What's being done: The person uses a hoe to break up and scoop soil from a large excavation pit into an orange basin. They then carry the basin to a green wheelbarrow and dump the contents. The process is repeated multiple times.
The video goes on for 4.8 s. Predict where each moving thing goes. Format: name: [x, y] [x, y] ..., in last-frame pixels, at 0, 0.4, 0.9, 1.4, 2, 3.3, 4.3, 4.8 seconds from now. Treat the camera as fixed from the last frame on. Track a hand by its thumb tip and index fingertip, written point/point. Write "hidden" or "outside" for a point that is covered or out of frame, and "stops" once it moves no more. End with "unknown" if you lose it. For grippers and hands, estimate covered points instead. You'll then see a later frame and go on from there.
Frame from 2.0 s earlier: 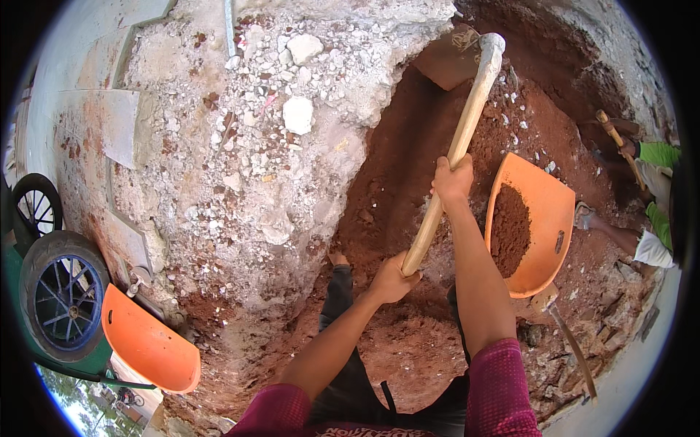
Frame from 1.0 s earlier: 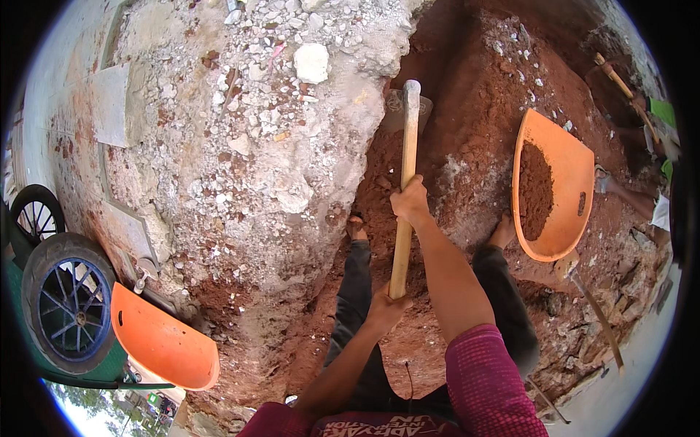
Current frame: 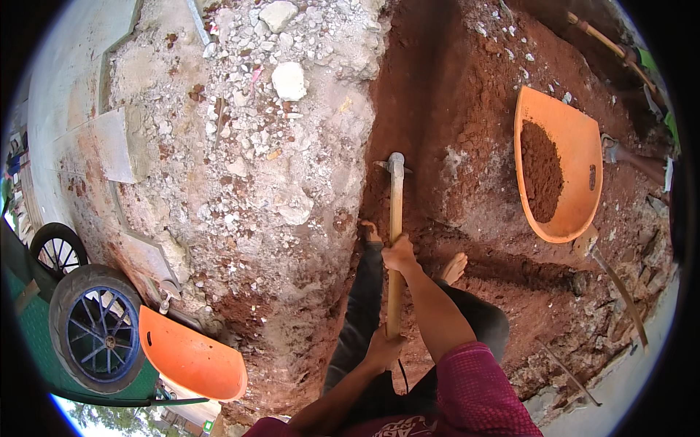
wooden-handled hoe: [396, 219] [396, 223] [415, 240] [584, 308] [584, 263] [395, 224] [416, 289] [562, 351]
left hand: [405, 338]/[399, 334] [407, 326]/[399, 328] [433, 340]/[437, 320] unknown
right hand: [383, 250]/[400, 241] [383, 247]/[396, 242] [404, 234]/[406, 236] [584, 312]/[574, 307] [552, 284]/[559, 276] [393, 246]/[407, 236] [409, 274]/[411, 276] [577, 393]/[564, 374]

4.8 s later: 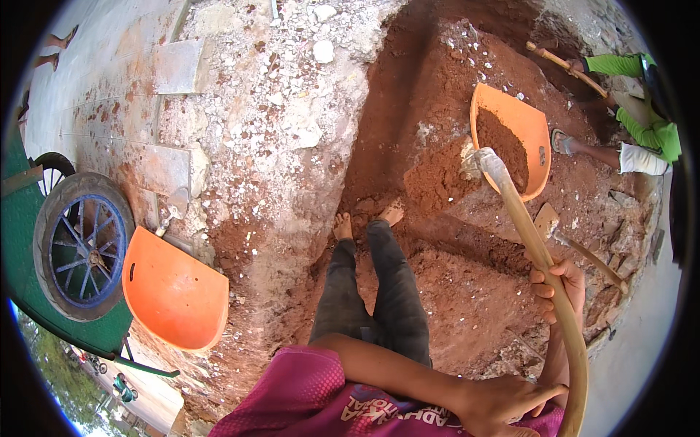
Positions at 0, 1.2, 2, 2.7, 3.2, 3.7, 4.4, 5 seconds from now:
wooden-handled hoe: [523, 224] [499, 283] [450, 260] [411, 240] [374, 230] [382, 247] [374, 226] [373, 213]
left hand: outside/[559, 402] [395, 348]/[399, 333] [393, 287]/[399, 275] [352, 268]/[358, 257] [304, 272]/[310, 258] [311, 292]/[316, 279] [319, 328]/[313, 316] [339, 318]/[331, 309]
right hand: [554, 265]/[533, 250] [472, 289]/[476, 290] [443, 253]/[440, 257] [402, 235]/[400, 241] [353, 227]/[356, 232] [362, 247]/[366, 251] [345, 255]/[354, 254] [351, 244]/[360, 241]

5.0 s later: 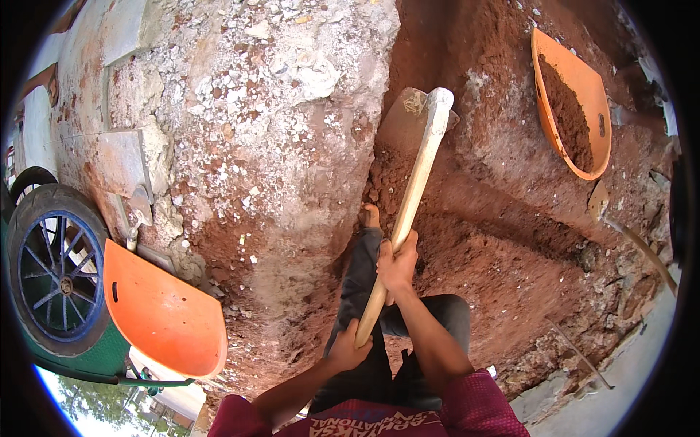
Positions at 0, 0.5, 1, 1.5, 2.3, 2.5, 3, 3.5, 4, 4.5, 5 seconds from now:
wooden-handled hoe: [413, 194] [408, 190] [398, 228] [400, 247] [612, 303] [634, 308] [615, 239] [429, 184] [403, 238] [382, 254] [382, 270]
left hand: [372, 337]/[361, 326] [423, 304]/[415, 290] [411, 335]/[400, 324] [422, 325]/[419, 316] unknown
right hand: [386, 240]/[397, 234] [407, 206]/[420, 198] [394, 240]/[403, 232] [394, 238]/[397, 239] [622, 317]/[610, 303] [625, 301]/[624, 291] [584, 241]/[586, 243] [419, 206]/[427, 203] [396, 258]/[407, 253] [372, 270]/[386, 267] [371, 281]/[383, 279]

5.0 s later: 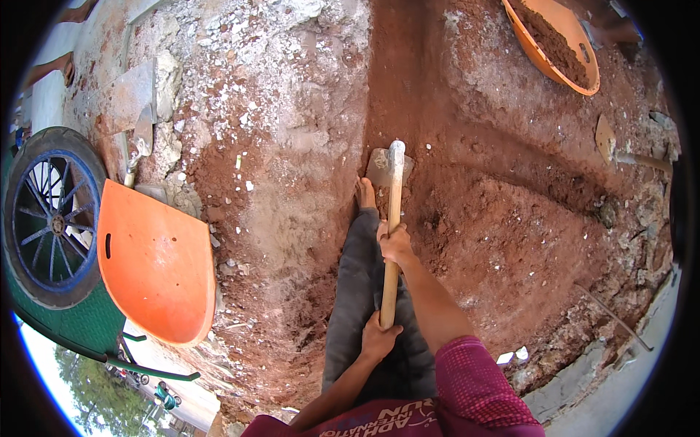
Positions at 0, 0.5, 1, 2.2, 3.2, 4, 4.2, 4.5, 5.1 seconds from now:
wooden-handled hoe: [394, 216] [402, 212] [395, 216] [393, 222] [388, 231] [663, 235] hidden [634, 68] [641, 103]
left hand: [397, 323]/[388, 315] [432, 302]/[426, 296] [418, 309]/[408, 306] [417, 310]/[410, 307] [413, 309]/[407, 299] unknown
right hand: [383, 232]/[397, 231] [392, 216]/[395, 221] [389, 224]/[396, 221] [397, 247]/[409, 230] [396, 237]/[397, 226] unknown

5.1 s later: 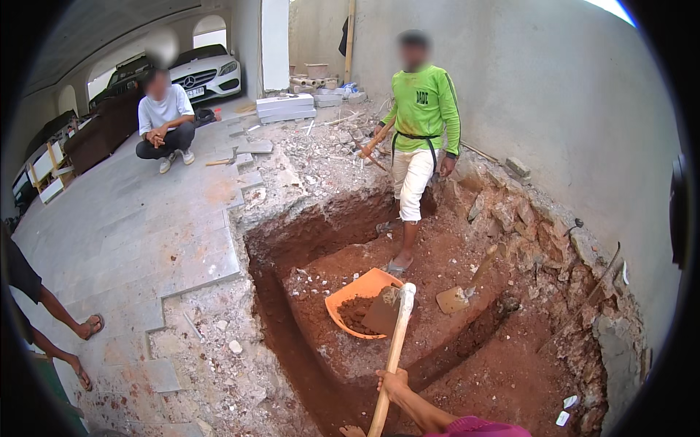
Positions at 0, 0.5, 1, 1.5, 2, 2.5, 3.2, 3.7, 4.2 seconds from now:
wooden-handled hoe: [398, 339] [441, 411] outside outside [424, 414] [419, 382] [387, 398] [350, 425] [347, 422]
left hand: [383, 420]/[366, 404] [361, 428]/[348, 418] outside outside outside [382, 435]/[380, 428] [356, 434]/[356, 426] outside outside
right hand: [380, 368]/[385, 370] [424, 414]/[424, 414] outside [436, 429]/[436, 429] [413, 416]/[413, 418] [411, 390]/[411, 393] [388, 399]/[387, 401] [345, 432]/[345, 434] outside

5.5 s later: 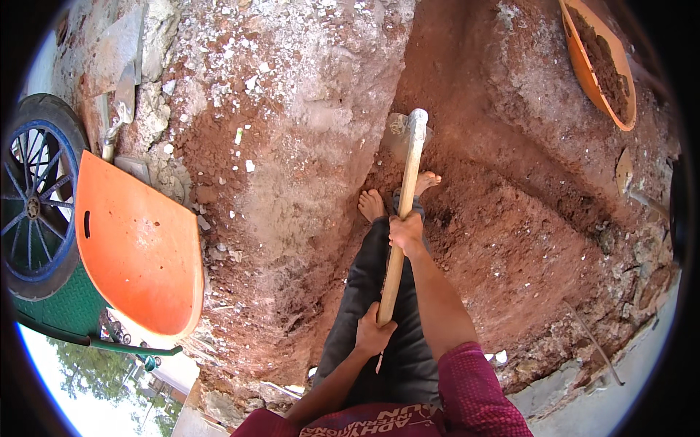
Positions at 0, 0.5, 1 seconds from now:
wooden-handled hoe: [407, 197] [397, 215] [413, 218]
left hand: [394, 321]/[385, 315] [386, 337]/[375, 331] [433, 321]/[429, 305]
right hand: [391, 216]/[395, 224] [382, 237]/[386, 243] [405, 212]/[407, 217]

